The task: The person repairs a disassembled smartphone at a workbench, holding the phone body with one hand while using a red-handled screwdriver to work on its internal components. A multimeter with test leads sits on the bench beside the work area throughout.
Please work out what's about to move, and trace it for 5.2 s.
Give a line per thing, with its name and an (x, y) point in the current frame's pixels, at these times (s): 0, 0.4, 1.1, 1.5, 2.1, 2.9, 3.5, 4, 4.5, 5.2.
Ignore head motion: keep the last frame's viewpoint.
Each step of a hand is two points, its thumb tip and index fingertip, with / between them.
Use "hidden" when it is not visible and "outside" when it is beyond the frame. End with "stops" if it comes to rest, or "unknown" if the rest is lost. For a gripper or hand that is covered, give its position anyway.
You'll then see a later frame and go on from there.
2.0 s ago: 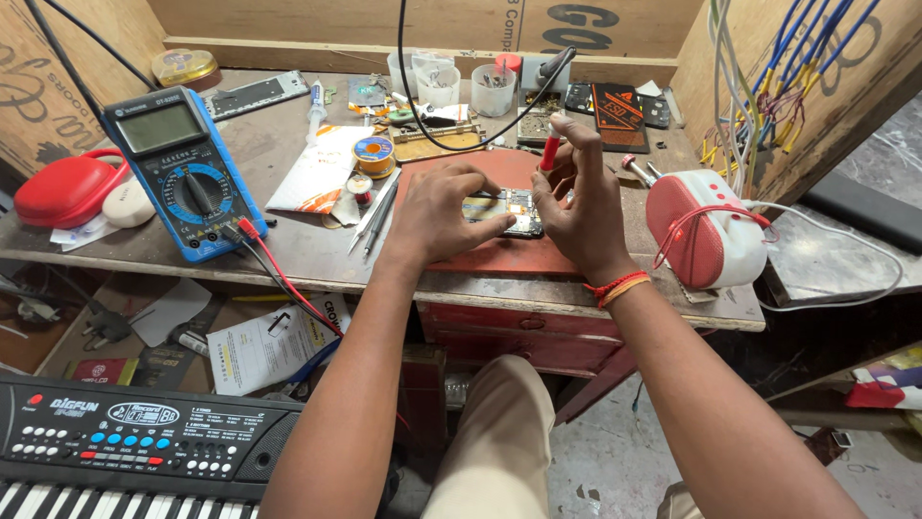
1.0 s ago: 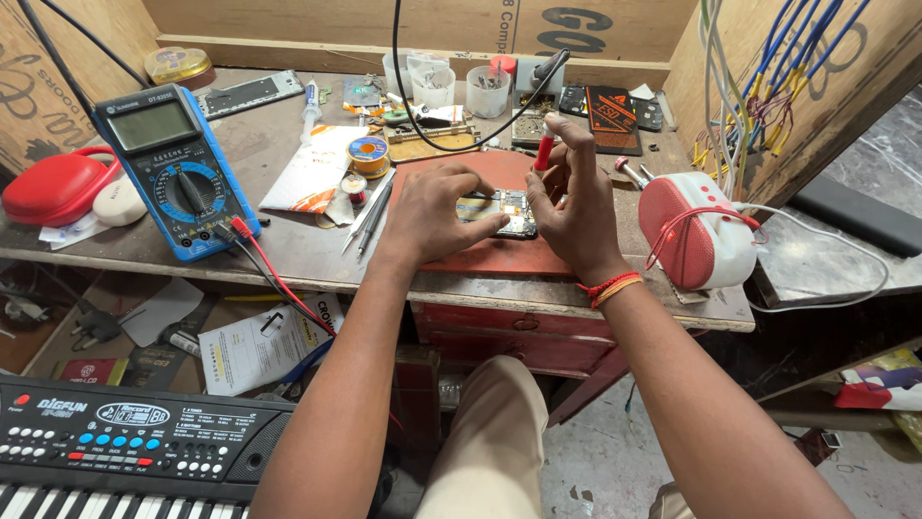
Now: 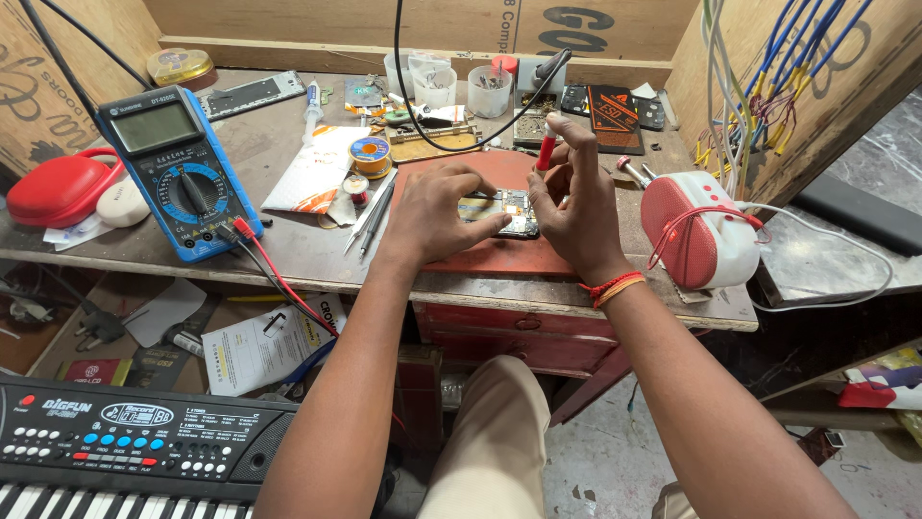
red-handled screwdriver: (545, 154) (543, 156) (628, 139) (610, 140) (594, 173) (590, 207) (601, 221) (586, 233) (579, 235) (563, 230)
right hand: (533, 178)/(556, 121) (530, 178)/(552, 122) (613, 143)/(671, 106) (592, 150)/(601, 144) (577, 188)/(584, 174) (572, 217)/(575, 207) (581, 227)/(586, 218) (571, 240)/(583, 233) (579, 236)/(576, 226) (566, 233)/(558, 222)

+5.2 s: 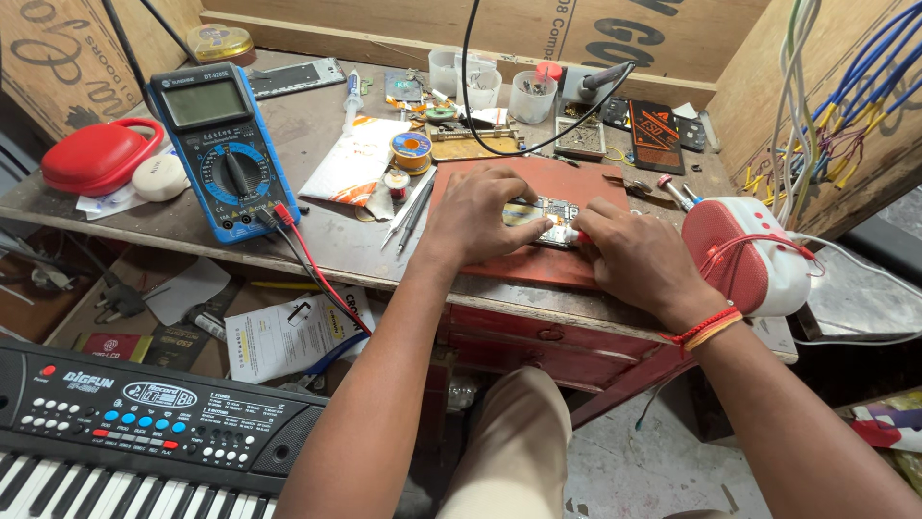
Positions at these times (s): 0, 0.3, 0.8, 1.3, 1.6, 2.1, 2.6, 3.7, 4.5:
red-handled screwdriver: (592, 242) (589, 244) (592, 234) (595, 247) (597, 252) (631, 193) (636, 182) (613, 194) (601, 194)
left hand: (543, 226)/(526, 203) (544, 225)/(527, 205) (546, 225)/(529, 205) (546, 225)/(530, 205) (546, 225)/(529, 205) (545, 224)/(529, 205) (525, 217)/(527, 199) (520, 213)/(518, 199) (519, 213)/(518, 199)
right hand: (595, 245)/(588, 234) (597, 248)/(587, 236) (590, 241)/(590, 234) (589, 250)/(584, 234) (589, 255)/(579, 239) (620, 198)/(634, 176) (619, 192)/(664, 150) (595, 208)/(638, 157) (587, 211)/(624, 157)

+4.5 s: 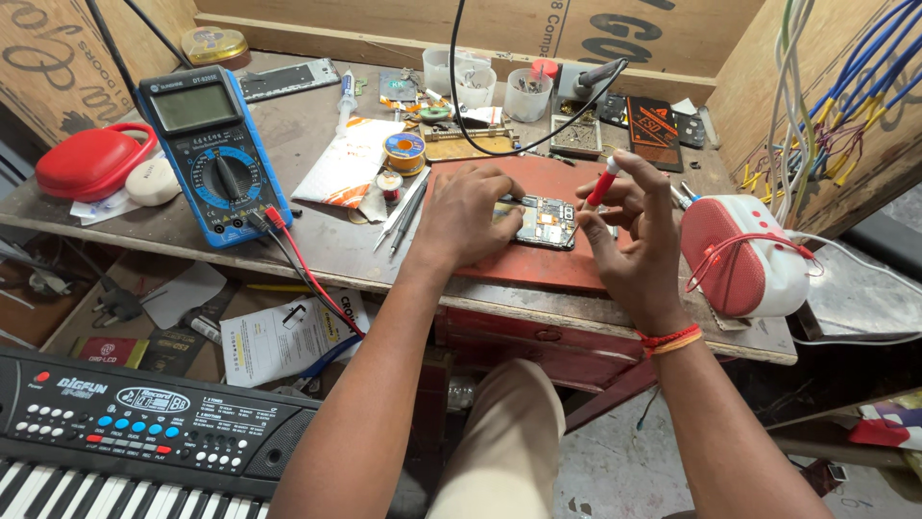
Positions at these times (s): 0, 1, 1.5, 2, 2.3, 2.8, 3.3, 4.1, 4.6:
red-handled screwdriver: (596, 193) (594, 195) (595, 193) (594, 193) (592, 192) (597, 195) (609, 193) (657, 184) (679, 181)
disassembled smartphone body: (533, 221) (533, 220) (533, 220) (533, 221) (534, 220) (534, 221) (532, 221) (529, 219) (519, 200)
left hand: (516, 213)/(515, 199) (518, 213)/(515, 199) (518, 213)/(515, 199) (517, 213)/(515, 199) (517, 214)/(515, 199) (517, 213)/(515, 199) (516, 214)/(514, 199) (523, 247)/(522, 182) (529, 222)/(494, 187)
right hand: (584, 211)/(620, 156) (584, 213)/(616, 160) (581, 213)/(615, 159) (579, 212)/(613, 157) (580, 213)/(608, 161) (590, 210)/(615, 166) (586, 205)/(628, 163) (636, 183)/(693, 159) (668, 180)/(723, 155)

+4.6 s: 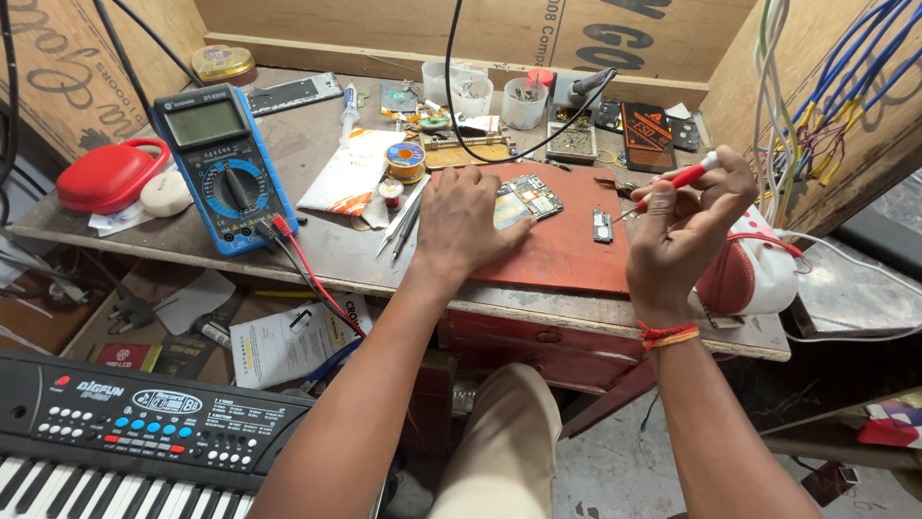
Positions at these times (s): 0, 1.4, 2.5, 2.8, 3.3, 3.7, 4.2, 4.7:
red-handled screwdriver: (673, 183) (678, 182) (618, 184) (620, 182) (616, 183) (597, 198) stops
disassembled smartphone body: (519, 205) (538, 230) stops
left hand: (528, 226)/(493, 192) (526, 251)/(515, 204) (541, 265)/(508, 209) stops
right hand: (663, 183)/(715, 157) (666, 187)/(693, 154) (603, 203)/(614, 189) (606, 203)/(623, 193) (601, 195)/(610, 198) (585, 207)/(587, 202) stops

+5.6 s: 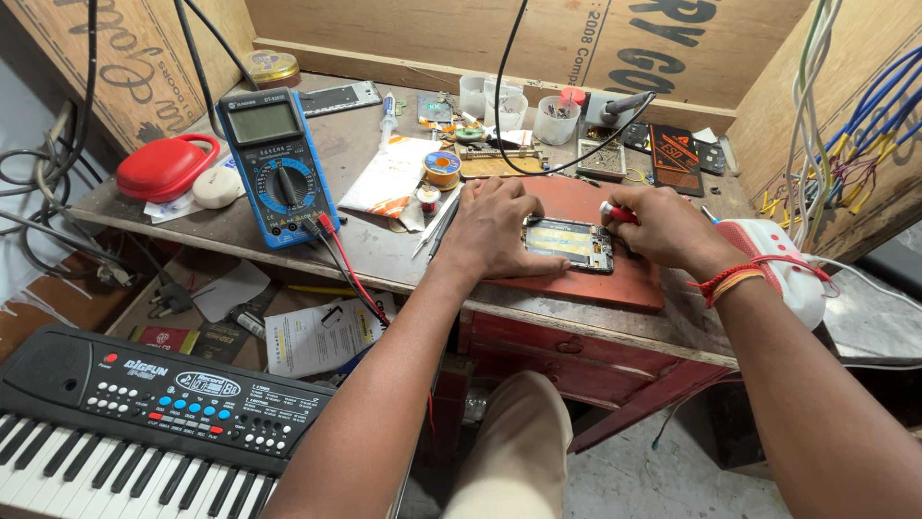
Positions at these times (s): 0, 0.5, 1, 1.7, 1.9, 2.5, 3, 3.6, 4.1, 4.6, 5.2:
red-handled screwdriver: (624, 215) (634, 198) (647, 179) (644, 181) (643, 183) (624, 183) stops
right hand: (610, 225)/(612, 215) (621, 201)/(622, 194) (646, 168)/(673, 153) (638, 175)/(669, 159) (637, 175)/(667, 158) (622, 186)/(639, 152) (610, 192)/(642, 155) (610, 189)/(644, 150) (613, 188)/(658, 153) (614, 189)/(649, 159) (609, 189)/(649, 155)

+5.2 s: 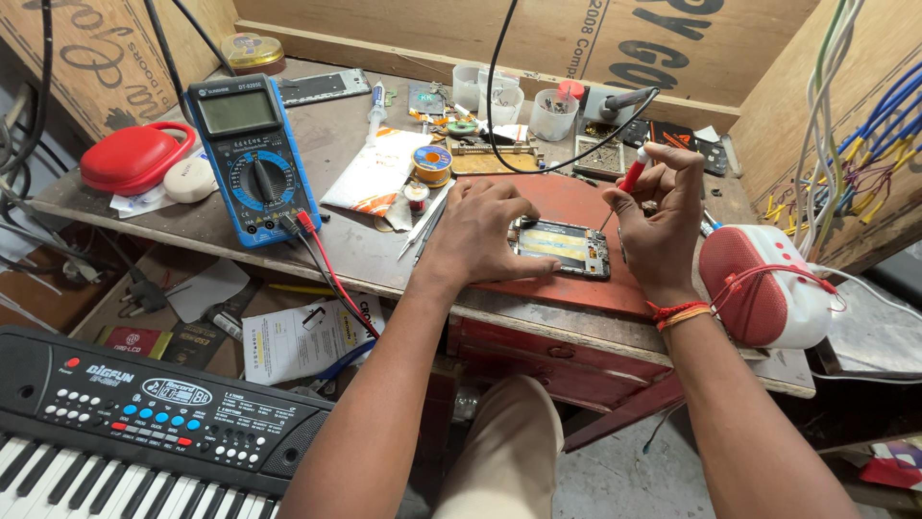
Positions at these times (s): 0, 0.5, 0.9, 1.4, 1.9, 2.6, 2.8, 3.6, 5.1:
red-handled screwdriver: (628, 182) (721, 157) (665, 232) (659, 246) (648, 258) (653, 268) (670, 255) (666, 242) (644, 263)
small black and silver phone module: (627, 244) (627, 244) (627, 244) (627, 244) (627, 244) (627, 244) (627, 244) (629, 243) (598, 253)
right hand: (607, 189)/(648, 154) (700, 170)/(727, 126) (643, 241)/(652, 234) (636, 255)/(644, 239) (625, 263)/(630, 258) (630, 268)/(639, 254) (645, 260)/(655, 232) (639, 257)/(652, 209) (606, 271)/(618, 237)

